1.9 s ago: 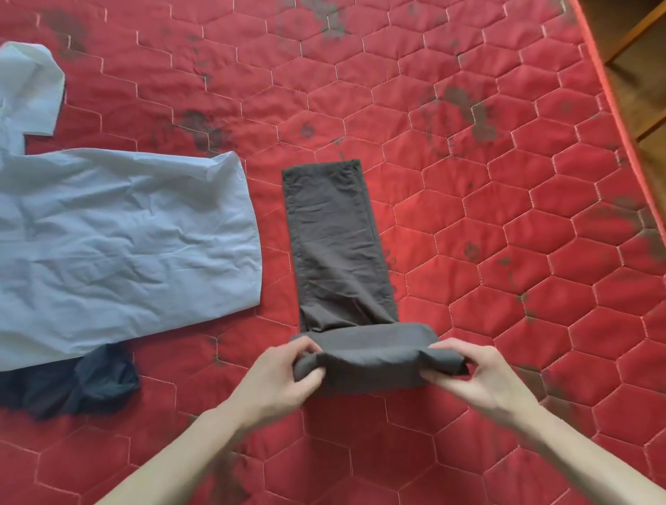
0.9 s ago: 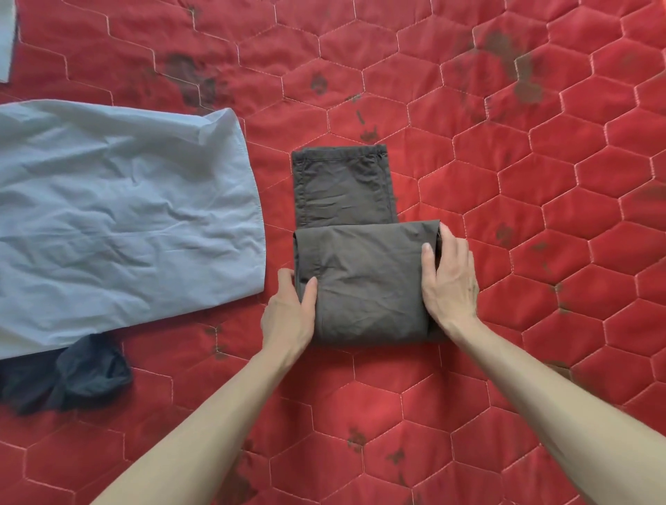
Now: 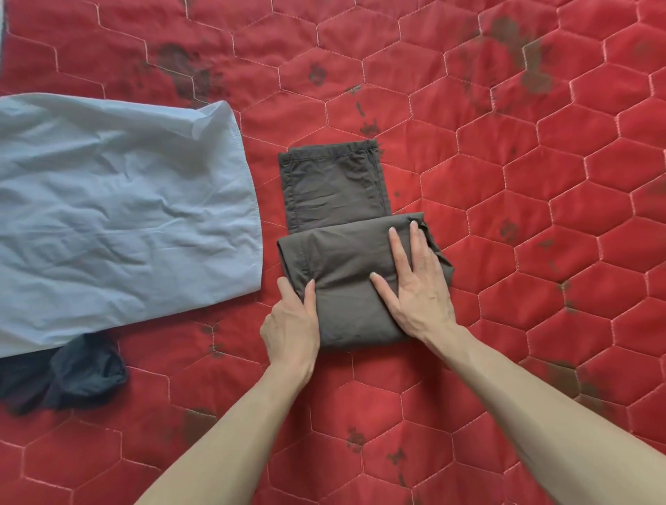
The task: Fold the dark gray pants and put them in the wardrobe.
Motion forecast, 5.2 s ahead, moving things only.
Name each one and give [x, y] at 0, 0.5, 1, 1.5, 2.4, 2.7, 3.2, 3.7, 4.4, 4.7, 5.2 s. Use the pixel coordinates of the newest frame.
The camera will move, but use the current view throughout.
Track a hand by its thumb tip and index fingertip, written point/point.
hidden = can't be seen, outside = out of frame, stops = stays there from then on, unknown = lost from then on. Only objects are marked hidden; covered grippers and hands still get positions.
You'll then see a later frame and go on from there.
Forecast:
dark gray pants: [352, 260] [354, 264] [356, 261] [361, 279] [335, 229] [336, 231] [334, 245] [342, 252] hidden hidden hidden
left hand: [310, 283]/[288, 291] [343, 337]/[336, 286] [331, 334]/[343, 287] [325, 354]/[331, 304] [306, 242]/[271, 237] [314, 239]/[283, 239] [314, 267]/[303, 245] [303, 267]/[312, 250] unknown
right hand: [377, 274]/[398, 231] [382, 316]/[393, 272] [414, 344]/[389, 292] [429, 324]/[429, 307] [375, 198]/[410, 163] [386, 230]/[418, 207] [376, 219]/[384, 223] [389, 231]/[380, 236] unknown

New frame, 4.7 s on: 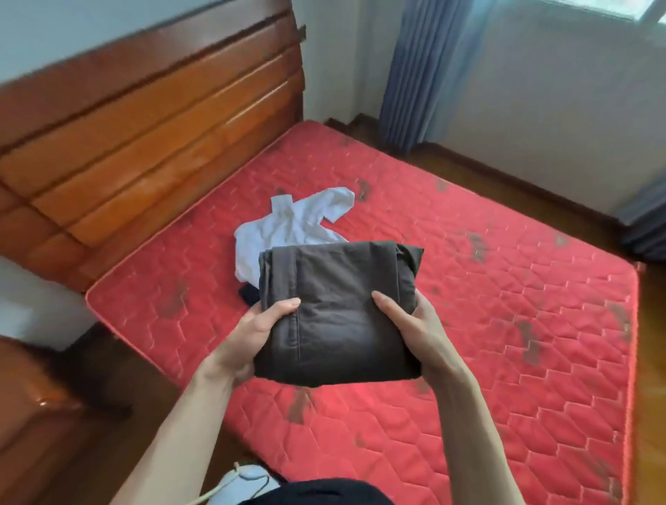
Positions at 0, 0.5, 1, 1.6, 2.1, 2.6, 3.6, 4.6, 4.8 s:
dark gray pants: [338, 312] [117, 320] outside outside outside hidden hidden hidden hidden
left hand: [298, 300]/[309, 297] [54, 319]/[79, 303] outside outside unknown
right hand: [373, 294]/[375, 283] [150, 280]/[162, 264] outside outside outside unknown

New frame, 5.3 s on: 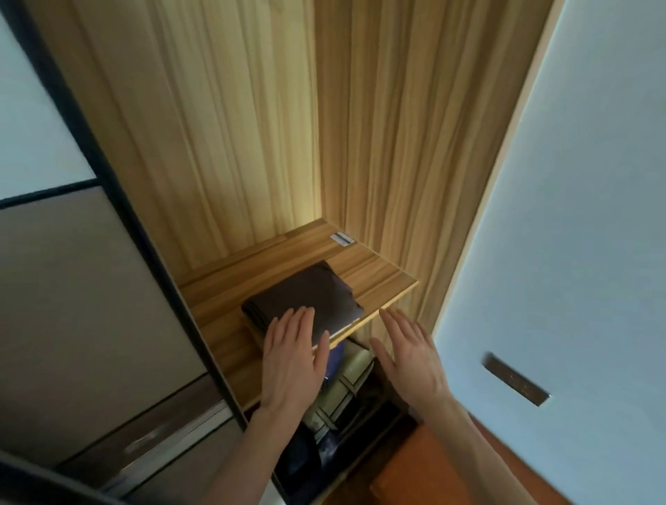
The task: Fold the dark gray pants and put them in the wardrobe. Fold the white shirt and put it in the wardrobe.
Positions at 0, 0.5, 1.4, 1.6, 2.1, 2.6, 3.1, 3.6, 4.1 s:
left hand: [324, 331]/[310, 313] [443, 457]/[430, 412] unknown
right hand: [373, 337]/[382, 311] [547, 498]/[580, 463] unknown

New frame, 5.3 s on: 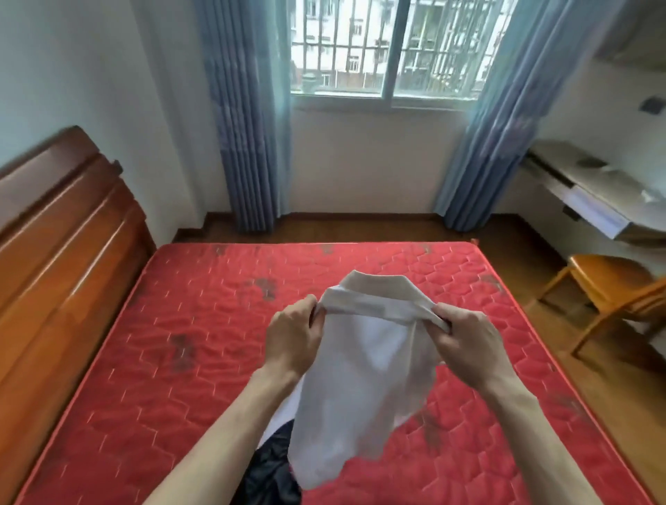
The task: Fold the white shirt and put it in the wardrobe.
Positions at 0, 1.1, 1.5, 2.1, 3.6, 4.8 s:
white shirt: [359, 370] [541, 387] [510, 380] [526, 403] [545, 329] [539, 282]
left hand: [321, 304]/[309, 322] [543, 304]/[544, 315] [602, 270]/[582, 287] [535, 332]/[521, 293] [491, 207]/[464, 230] [469, 128]/[422, 148]
right hand: [428, 316]/[441, 339] [593, 359]/[594, 339] [504, 351]/[487, 330] [568, 331]/[537, 319] [656, 218]/[650, 245] outside/[628, 214]

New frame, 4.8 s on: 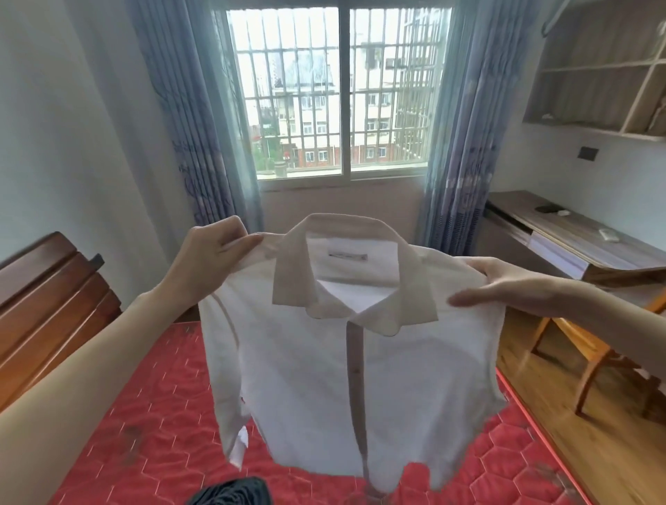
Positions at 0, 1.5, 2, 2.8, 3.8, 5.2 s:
white shirt: [354, 359] outside outside [376, 499] outside [386, 489]
left hand: [259, 233]/[236, 249] [290, 485]/[247, 502] [307, 427]/[295, 446] [313, 403]/[306, 404] outside [448, 479]/[442, 472]
right hand: [450, 300]/[433, 286] [541, 452]/[534, 467] [448, 420]/[461, 434] [408, 393]/[413, 390] outside/[421, 504] [548, 468]/[550, 465]

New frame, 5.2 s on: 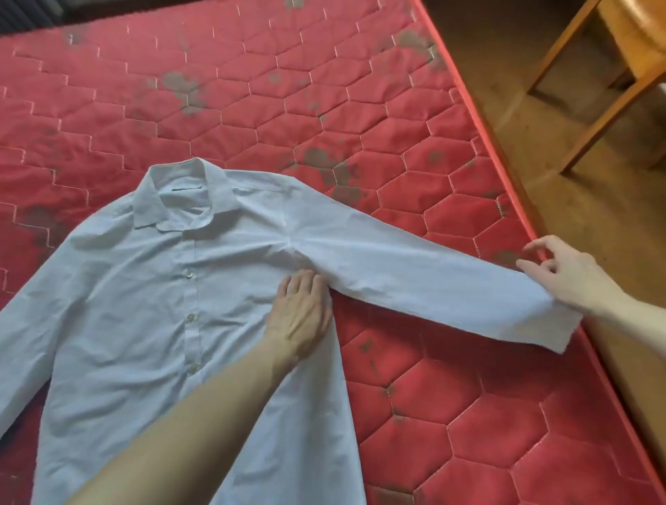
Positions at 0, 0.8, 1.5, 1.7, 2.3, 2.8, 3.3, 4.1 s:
white shirt: [193, 333] [206, 331] [201, 340] [186, 344] [175, 355] [216, 334] [200, 330] [218, 330]
left hand: [325, 298]/[319, 286] [313, 322]/[329, 265] [351, 305]/[339, 279] [333, 298]/[336, 289] [129, 263]/[172, 286] [99, 289]/[110, 299] [84, 289]/[88, 303] [79, 292]/[86, 296]
right hand: [518, 264]/[524, 258] [560, 282]/[568, 284] [561, 259]/[554, 268] [468, 232]/[484, 255] [143, 282]/[152, 288] [243, 274]/[250, 262] [319, 211]/[305, 191] [328, 205]/[327, 193]

